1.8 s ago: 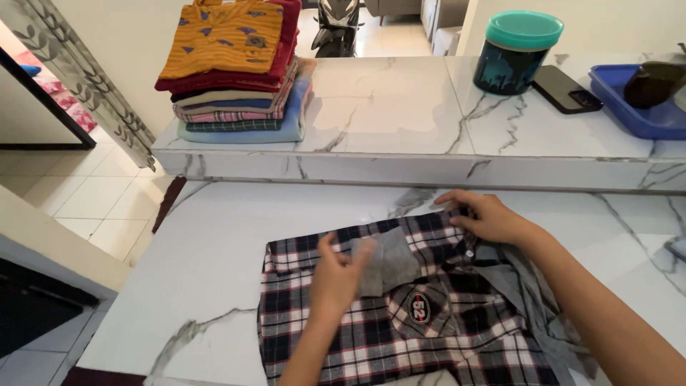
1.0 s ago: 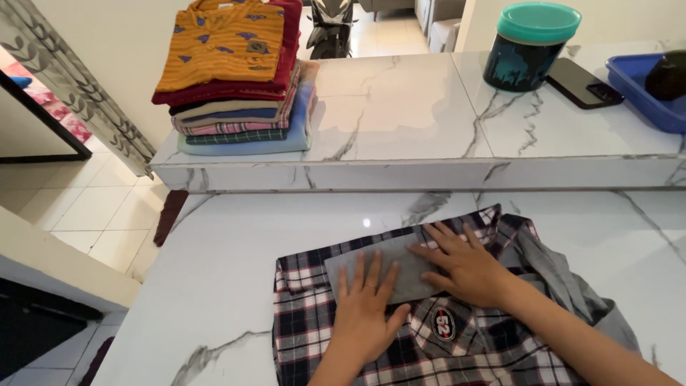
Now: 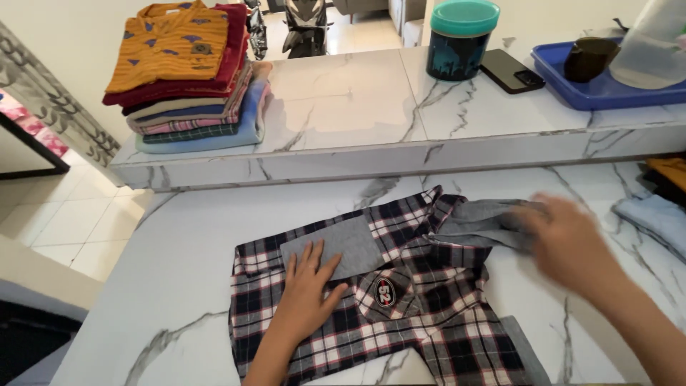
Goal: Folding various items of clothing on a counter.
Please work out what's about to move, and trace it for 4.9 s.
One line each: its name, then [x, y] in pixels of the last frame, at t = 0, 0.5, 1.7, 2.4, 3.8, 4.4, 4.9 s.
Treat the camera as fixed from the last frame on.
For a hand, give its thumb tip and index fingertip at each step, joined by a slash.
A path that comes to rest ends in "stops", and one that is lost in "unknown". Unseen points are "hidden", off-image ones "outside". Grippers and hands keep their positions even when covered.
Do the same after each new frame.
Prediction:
plaid shirt with gray hood and sleeves: [381, 295] [377, 285] [363, 263] [362, 260] [369, 260] stops
left hand: [345, 287]/[338, 254] [313, 360]/[318, 344] [355, 286]/[344, 265] [313, 288]/[286, 266] [335, 249]/[315, 230] [332, 273]/[324, 247] [377, 236]/[368, 224]
right hand: [542, 236]/[516, 211] [500, 307]/[485, 305] [497, 193]/[477, 204] [424, 256]/[414, 221] [431, 266]/[416, 250] [445, 283]/[420, 253] [427, 311]/[413, 253]

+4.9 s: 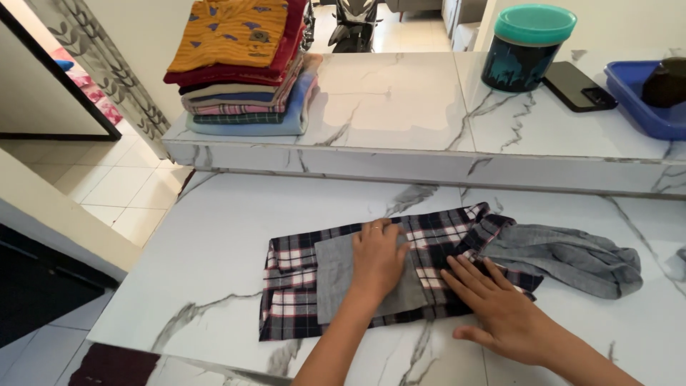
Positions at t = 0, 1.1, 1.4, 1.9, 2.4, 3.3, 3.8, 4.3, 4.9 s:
plaid shirt with gray hood and sleeves: [394, 272] [398, 272] [401, 270] [402, 267] [405, 267] [461, 237] [465, 253] [466, 253] [491, 286]
left hand: [408, 245]/[401, 231] [444, 274]/[435, 237] [425, 268]/[416, 229] [412, 251]/[406, 237] [304, 267]/[269, 280] [473, 203]/[426, 164] [476, 283]/[453, 230] [482, 298]/[453, 242] [468, 251]/[434, 245]
right hand: [452, 331]/[446, 269] [510, 215]/[523, 184] [435, 234]/[429, 212] [423, 261]/[422, 228] [377, 271]/[388, 211] [508, 171]/[471, 187] [510, 234]/[489, 216] [452, 251]/[454, 220] [524, 275]/[555, 302]

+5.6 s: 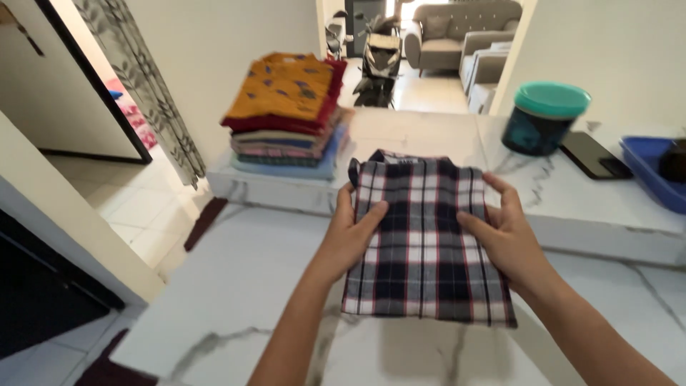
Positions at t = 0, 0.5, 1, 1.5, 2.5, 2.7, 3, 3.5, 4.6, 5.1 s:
plaid shirt with gray hood and sleeves: [424, 238] [295, 76] [296, 91] [282, 97] [275, 90] stops
left hand: [381, 203]/[365, 182] [243, 58]/[250, 51] [255, 74]/[253, 63] [277, 72]/[278, 55] [297, 86]/[292, 81] [379, 123]/[372, 112] [613, 214]/[605, 192] outside outside outside
right hand: [463, 217]/[484, 178] [331, 56]/[352, 23] [312, 76]/[342, 55] [273, 76]/[283, 61] [309, 114]/[324, 92] [383, 151]/[390, 120] [587, 238]/[599, 197] outside outside outside

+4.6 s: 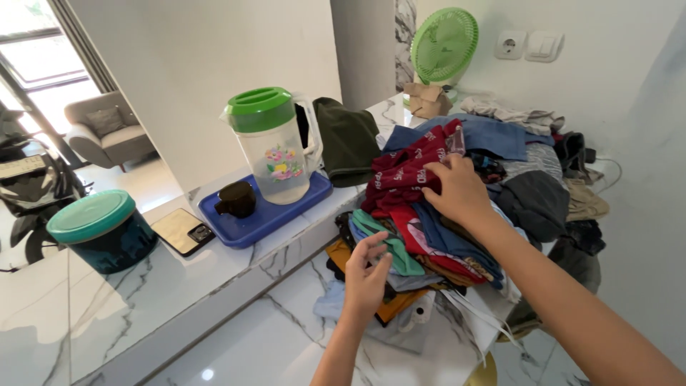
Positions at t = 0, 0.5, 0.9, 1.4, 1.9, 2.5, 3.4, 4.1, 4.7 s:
maroon FPBOYS long-sleeve shirt: [414, 169] [378, 144] [301, 255] [116, 343] [42, 380] outside outside outside outside
left hand: [389, 256]/[385, 235] [333, 241]/[321, 216] [196, 228]/[193, 195] [67, 261]/[34, 239] outside outside outside outside outside
right hand: [426, 191]/[428, 167] [392, 85]/[385, 81] [329, 133]/[321, 119] [207, 241]/[200, 227] [113, 270]/[77, 202] [7, 296]/outside outside outside outside

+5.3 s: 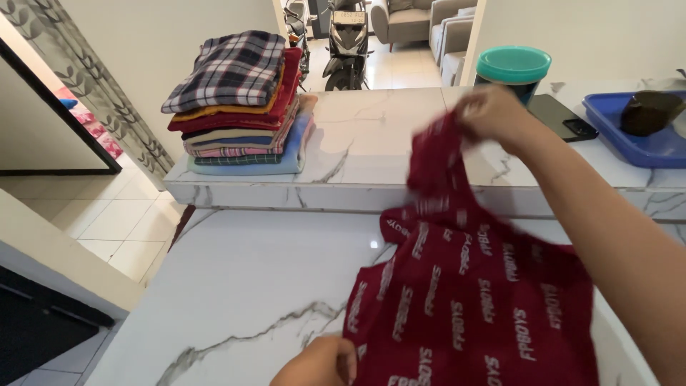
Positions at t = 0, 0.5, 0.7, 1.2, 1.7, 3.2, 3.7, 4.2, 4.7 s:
maroon FPBOYS long-sleeve shirt: [466, 295] [456, 286] [458, 293] [481, 316] [481, 318] [473, 288] [473, 302] [478, 301] [480, 297]
left hand: outside/[344, 377] [399, 302]/[398, 275] [402, 330]/[383, 280] [438, 325]/[426, 271] outside [363, 353]/[347, 306] [361, 340]/[365, 333] [359, 343]/[372, 340] [365, 333]/[378, 308]
right hand: [463, 113]/[453, 114] [467, 315]/[462, 265] [499, 355]/[490, 296] [517, 313]/[507, 267] outside/[598, 369] [613, 336]/[605, 292] outside [511, 258]/[504, 260] [557, 318]/[548, 285]

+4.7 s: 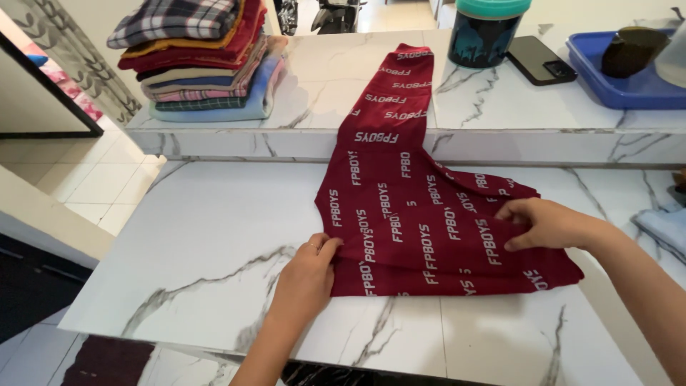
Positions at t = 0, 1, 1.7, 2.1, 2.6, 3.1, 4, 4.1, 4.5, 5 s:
maroon FPBOYS long-sleeve shirt: [429, 228] [431, 229] [436, 275] [435, 277] [434, 290] [417, 275] [438, 283] [439, 284] [445, 288] [453, 294]
left hand: [323, 265]/[336, 242] [389, 274]/[387, 233] [354, 225]/[345, 219] [336, 212]/[338, 203] [316, 239]/[332, 230] [301, 232]/[312, 213] [322, 238]/[332, 242] [326, 234]/[331, 243] [333, 232]/[327, 240] [368, 246]/[369, 218]
right hand: [505, 251]/[502, 223] [459, 290]/[451, 233] [494, 271]/[494, 231] [535, 229]/[529, 221] [519, 269]/[504, 239] [385, 206]/[373, 178] [497, 341]/[486, 339] [514, 332]/[499, 324] [578, 264]/[573, 236] [554, 273]/[590, 278]

